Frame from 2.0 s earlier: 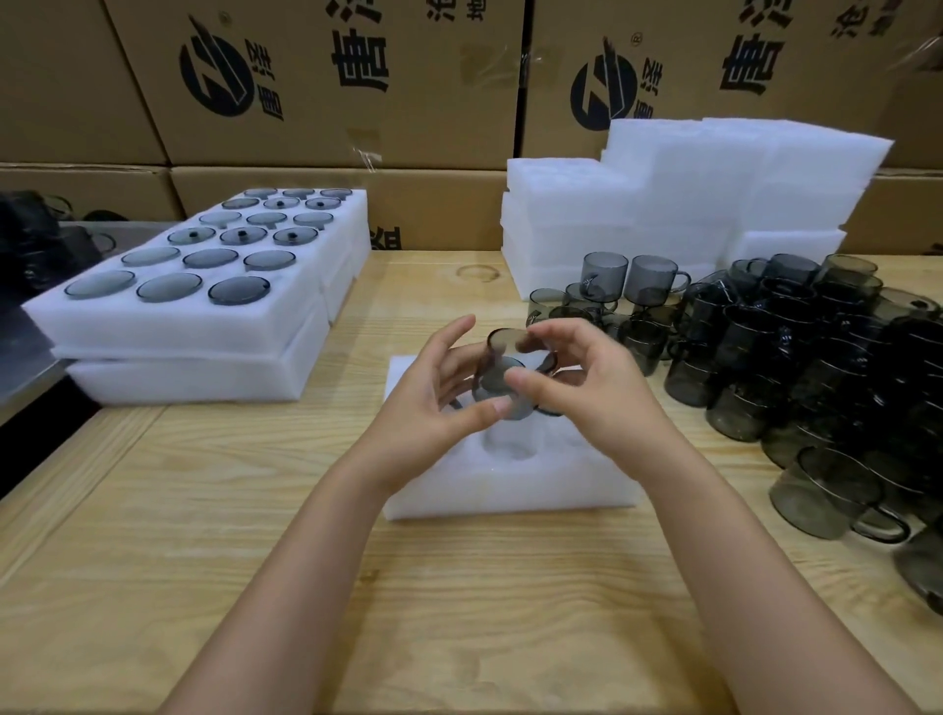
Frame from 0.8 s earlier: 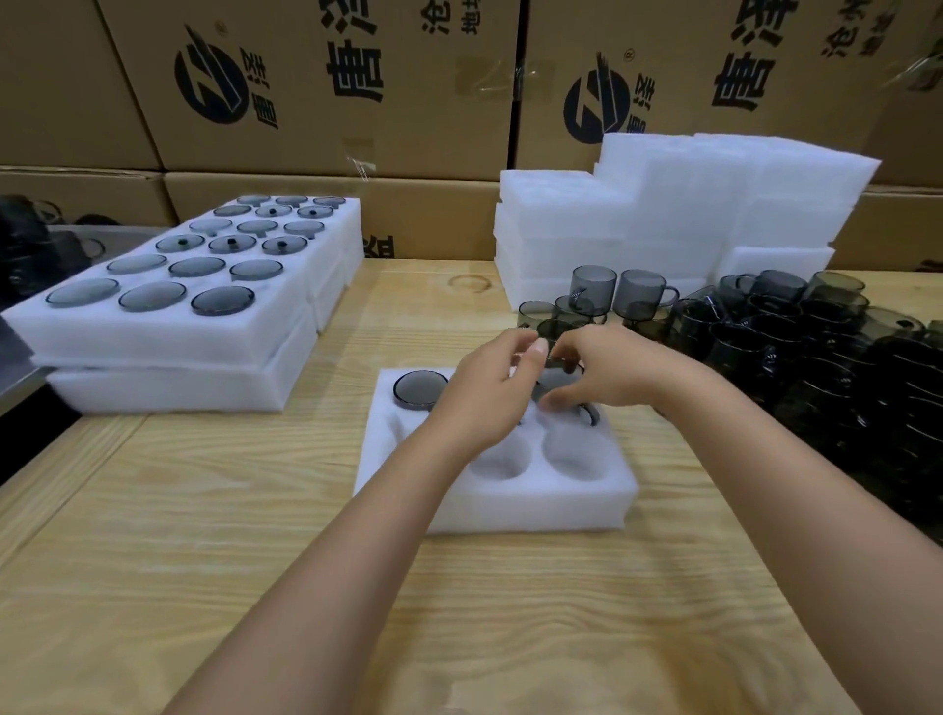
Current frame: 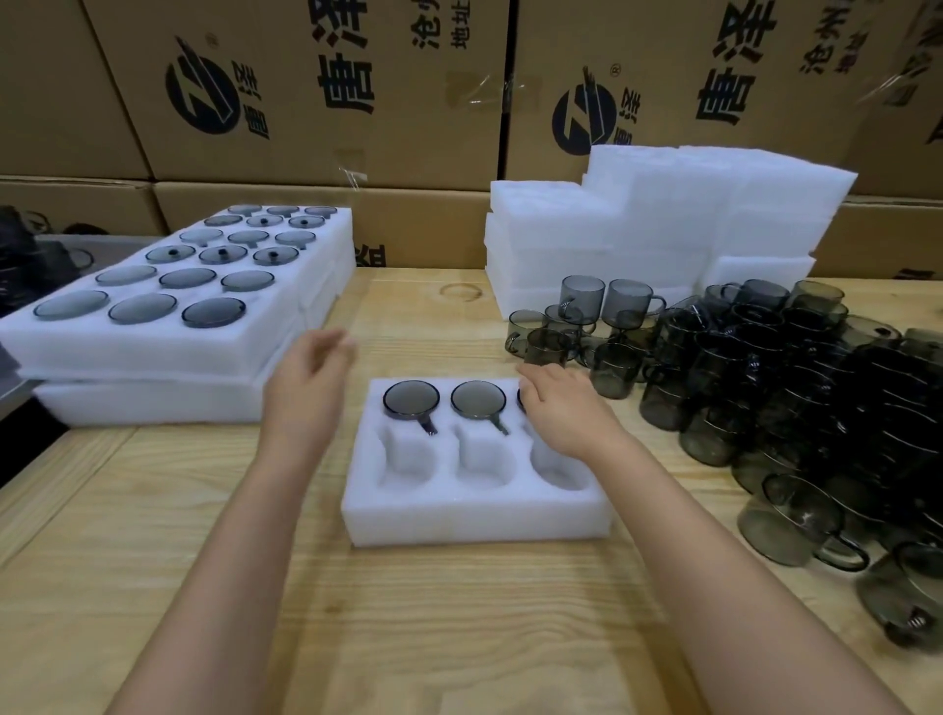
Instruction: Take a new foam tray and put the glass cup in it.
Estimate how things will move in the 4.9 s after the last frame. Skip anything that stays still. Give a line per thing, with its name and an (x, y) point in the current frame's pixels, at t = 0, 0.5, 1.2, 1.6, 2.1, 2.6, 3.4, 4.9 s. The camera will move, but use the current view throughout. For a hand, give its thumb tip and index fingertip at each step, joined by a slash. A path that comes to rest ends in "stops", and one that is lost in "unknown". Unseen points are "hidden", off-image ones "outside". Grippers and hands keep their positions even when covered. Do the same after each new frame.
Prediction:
smoky glass cup: (547, 346) (547, 346) (537, 351) (402, 372) (403, 409) (394, 449) hidden (410, 459)
left hand: (353, 338)/(351, 327) (384, 417)/(376, 378) (381, 413)/(380, 378) (369, 374)/(396, 370) (395, 442)/(403, 401) (379, 405)/(402, 384) (446, 407)/(473, 410) (367, 393)/(388, 382)
right hand: (526, 377)/(516, 363) (573, 358)/(565, 346) (537, 352)/(541, 361) (434, 371)/(429, 367) (374, 389)/(411, 377) (372, 455)/(365, 393) (383, 454)/(375, 403) (583, 311)/(569, 301)

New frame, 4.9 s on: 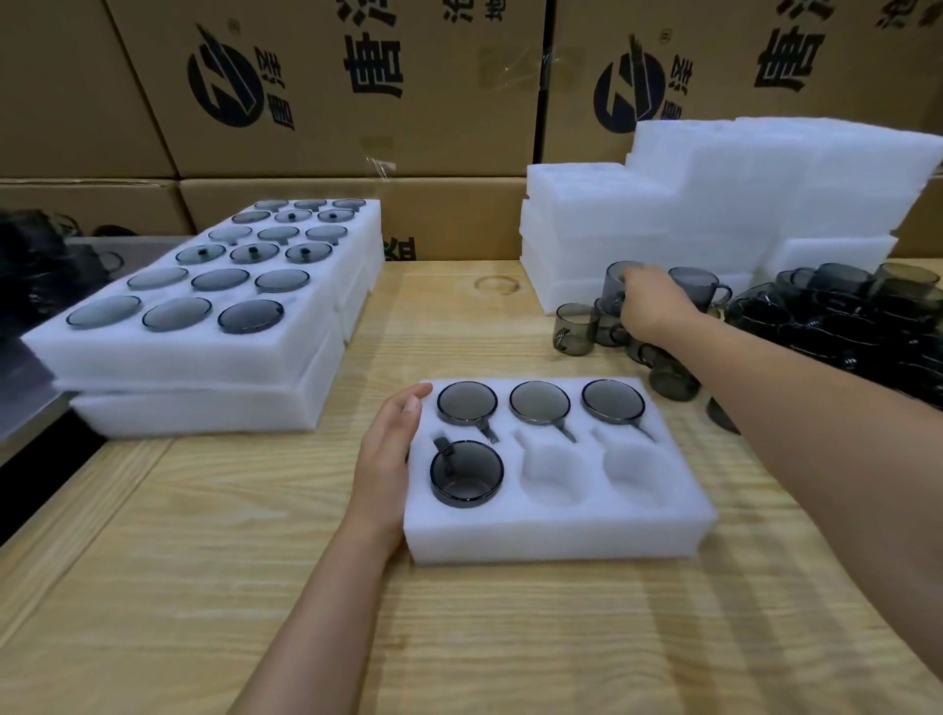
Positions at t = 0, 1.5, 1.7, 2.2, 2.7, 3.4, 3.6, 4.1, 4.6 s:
white foam tray: (554, 472) (600, 523) stops
smoky glass cup: (625, 286) (572, 451) (578, 451) (573, 464) (549, 455) stops
left hand: (418, 402)/(438, 388) (533, 469)/(528, 394) (526, 454)/(518, 379) (532, 470)/(527, 401) (504, 381)/(514, 361) (575, 406)/(601, 388) (572, 404)/(547, 376) (528, 432)/(511, 389) (496, 429)/(506, 404)
right hand: (641, 304)/(623, 292) (551, 483)/(574, 367) (540, 477)/(577, 371) (521, 480)/(568, 401) (578, 383)/(585, 356) (502, 468)/(494, 378) (501, 461)/(495, 372) (542, 351)/(517, 340) (590, 328)/(587, 319)

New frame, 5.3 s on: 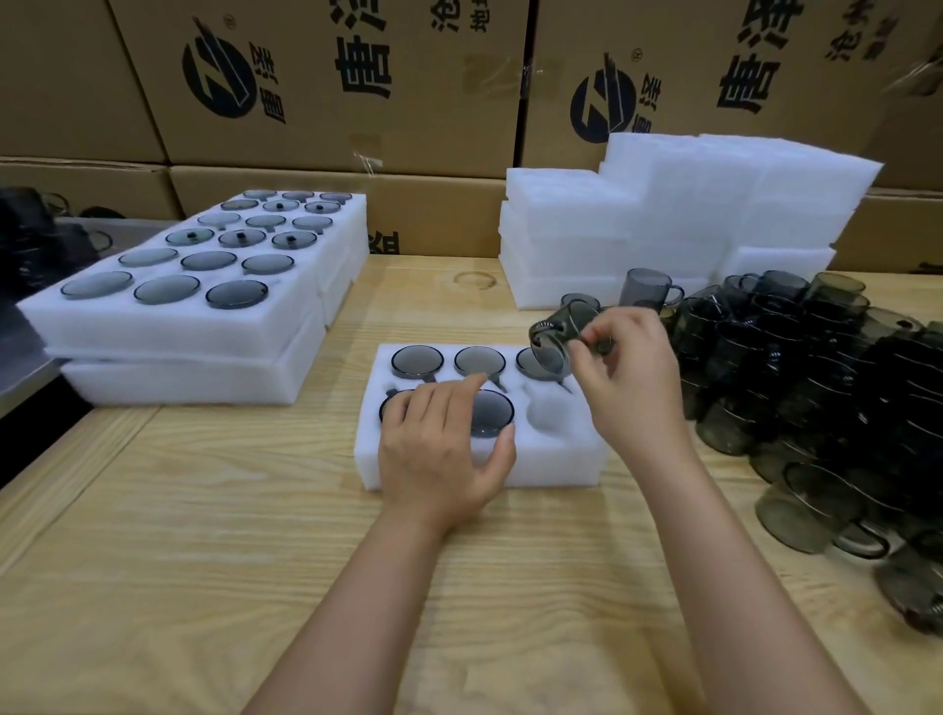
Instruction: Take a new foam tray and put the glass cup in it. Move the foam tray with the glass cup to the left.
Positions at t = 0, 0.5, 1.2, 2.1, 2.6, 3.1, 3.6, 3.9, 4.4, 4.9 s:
white foam tray: (482, 417) (484, 421) (483, 419) (479, 416) (479, 416) (478, 410) (441, 344) (428, 291) (415, 256) (415, 257)
smoky glass cup: (541, 364) (541, 364) (541, 364) (541, 364) (541, 364) (541, 364) (497, 305) (475, 265) (452, 233) (454, 235)
smoky glass cup: (401, 410) (401, 410) (401, 410) (401, 410) (401, 410) (401, 410) (382, 333) (382, 282) (379, 248) (377, 247)
smoky glass cup: (488, 413) (488, 413) (488, 413) (488, 413) (488, 413) (488, 413) (440, 332) (426, 282) (415, 248) (416, 247)
smoky glass cup: (572, 333) (524, 380) (575, 391) (562, 409) (557, 409) (551, 409) (498, 341) (473, 292) (454, 254) (455, 249)
left hand: (504, 415)/(476, 379) (536, 405)/(475, 345) (534, 417)/(486, 362) (559, 329)/(548, 304) (590, 366)/(586, 363) (500, 441)/(478, 413) (439, 371)/(404, 319) (421, 311)/(395, 275) (408, 273)/(389, 245) (422, 309)/(393, 263)
right hand: (577, 343)/(579, 343) (514, 403)/(521, 399) (544, 402)/(587, 337) (555, 325)/(548, 326) (514, 372)/(524, 334) (528, 427)/(528, 386) (446, 394)/(459, 329) (426, 335)/(443, 284) (414, 292)/(429, 246) (463, 255)/(459, 196)

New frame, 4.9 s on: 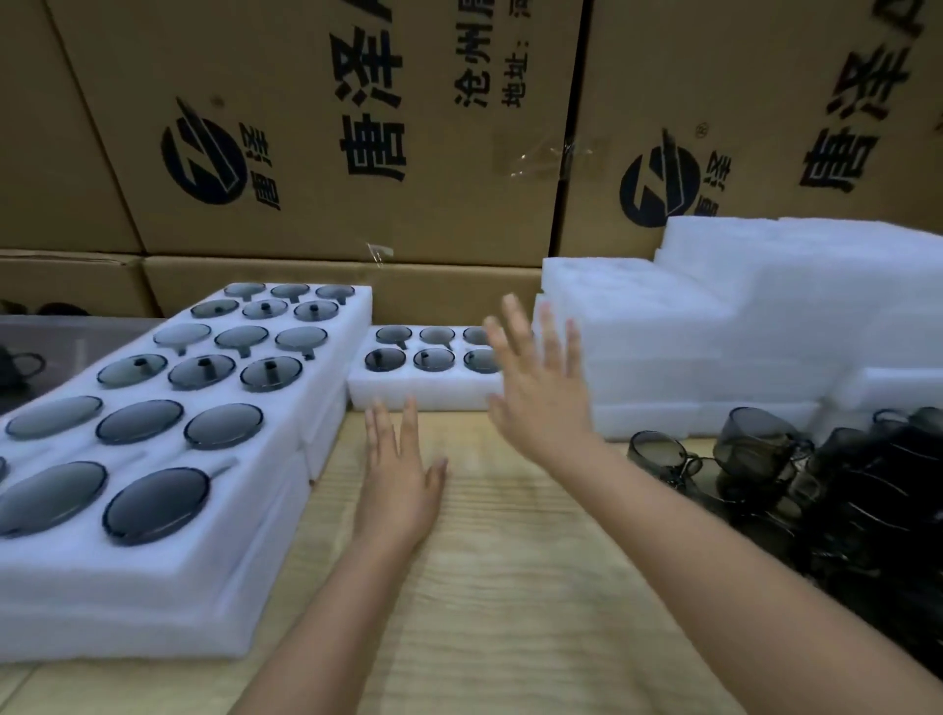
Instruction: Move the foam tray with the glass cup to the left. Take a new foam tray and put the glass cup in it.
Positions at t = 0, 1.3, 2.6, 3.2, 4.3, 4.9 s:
white foam tray: (626, 292) outside outside outside outside outside
left hand: (442, 450)/(404, 391) outside/(375, 643) outside/(445, 688) outside/(454, 673) outside/(477, 644) outside/(486, 683)
right hand: (497, 384)/(493, 310) outside (938, 618)/(942, 598) outside outside/(527, 698) outside/(519, 704)

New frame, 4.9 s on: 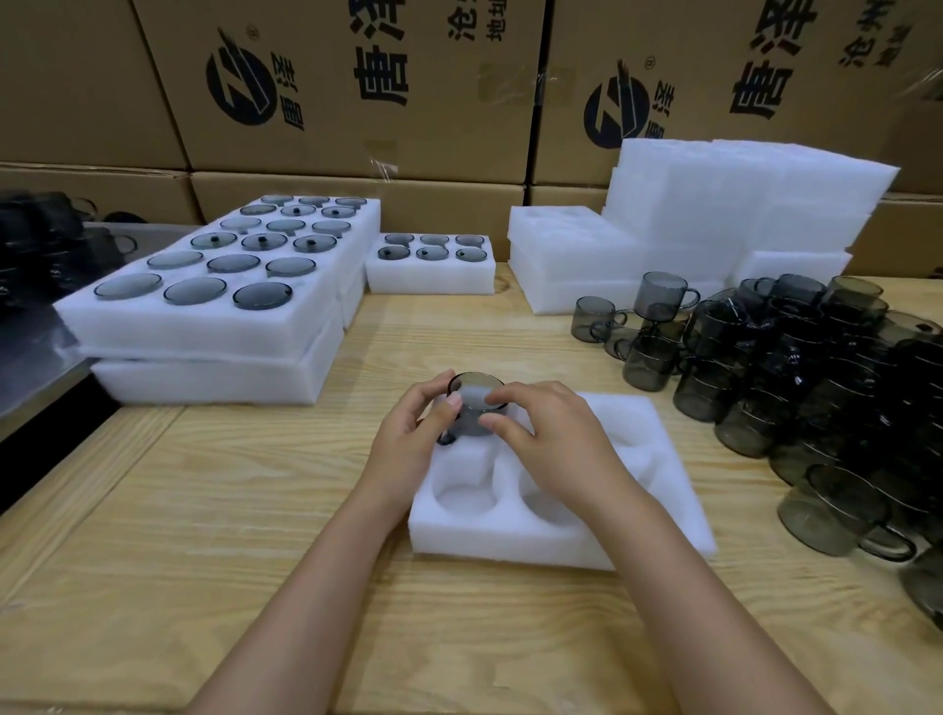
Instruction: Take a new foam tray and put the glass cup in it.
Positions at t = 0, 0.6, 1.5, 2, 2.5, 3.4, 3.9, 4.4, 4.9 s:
white foam tray: (554, 481) (549, 475) (553, 478) (561, 481) (568, 486) (584, 488) stops
smoky glass cup: (473, 405) (456, 418) (508, 418) stops
smoky glass cup: (831, 510) (831, 510) (831, 510) (817, 495) (730, 461) (584, 362) (564, 405) (561, 414) (555, 409)
left hand: (457, 397)/(464, 378) (441, 387)/(438, 347) (459, 421)/(454, 376) (446, 413)/(453, 383) (451, 421)/(457, 383) (553, 381)/(572, 318) (543, 416)/(544, 366) (540, 424)/(547, 376) (535, 352)/(547, 335)
right hand: (482, 408)/(482, 391) (433, 377)/(438, 364) (567, 352)/(554, 334) (763, 472)/(780, 473) (721, 480)/(724, 413) (543, 350)/(582, 325) (546, 379)/(559, 351) (534, 402)/(553, 374) (538, 364)/(541, 349)

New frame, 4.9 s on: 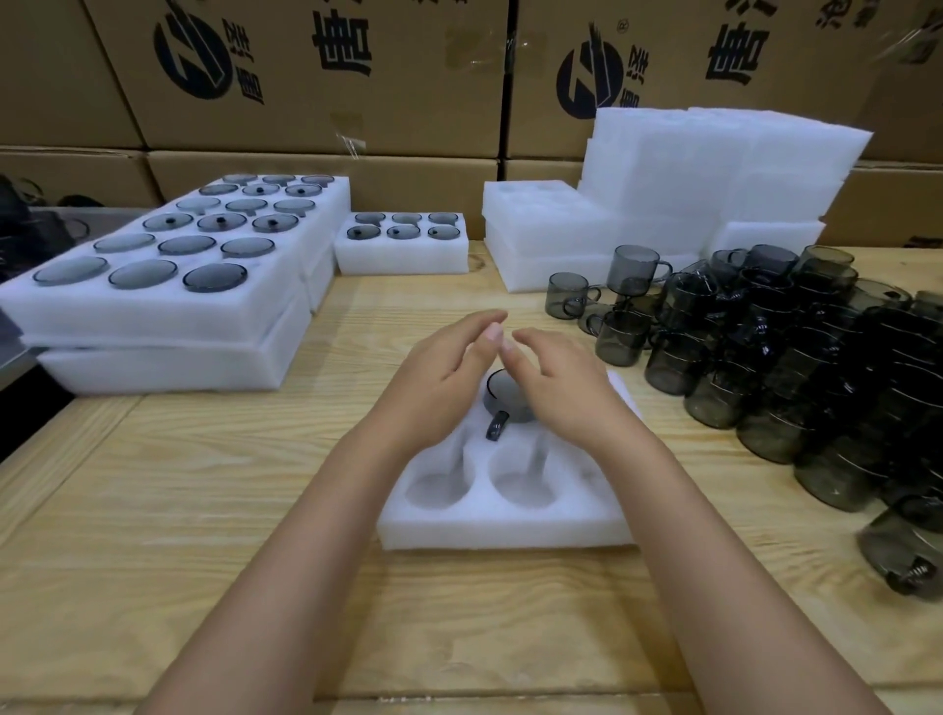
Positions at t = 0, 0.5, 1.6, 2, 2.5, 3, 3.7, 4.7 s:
smoky glass cup: (905, 545) (905, 545) (910, 548) (750, 510) (668, 413) (676, 388) (587, 374) hidden
left hand: (493, 327)/(509, 310) (532, 355)/(537, 345) (496, 372)/(492, 363) (497, 371)/(494, 363) (499, 374)/(489, 379) (534, 349)/(550, 353) (556, 330)/(570, 368) (510, 336)/(500, 309)
right hand: (500, 341)/(507, 326) (472, 411)/(477, 338) (887, 569)/(908, 568) (728, 513)/(732, 509) (645, 403)/(652, 419) (660, 372)/(695, 354) (566, 360)/(586, 330) (529, 361)/(541, 336)

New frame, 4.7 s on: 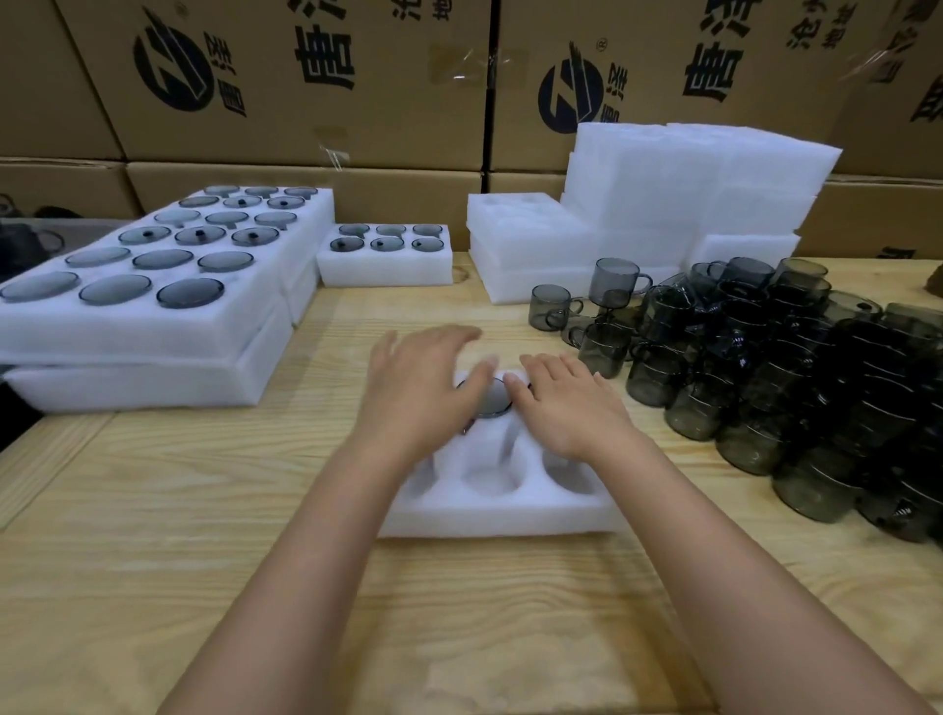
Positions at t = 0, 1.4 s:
smoky glass cup: (551, 307) (513, 326)
left hand: (488, 351)/(479, 324) (387, 385)/(370, 342)
right hand: (509, 375)/(522, 349) (521, 317)/(518, 308)

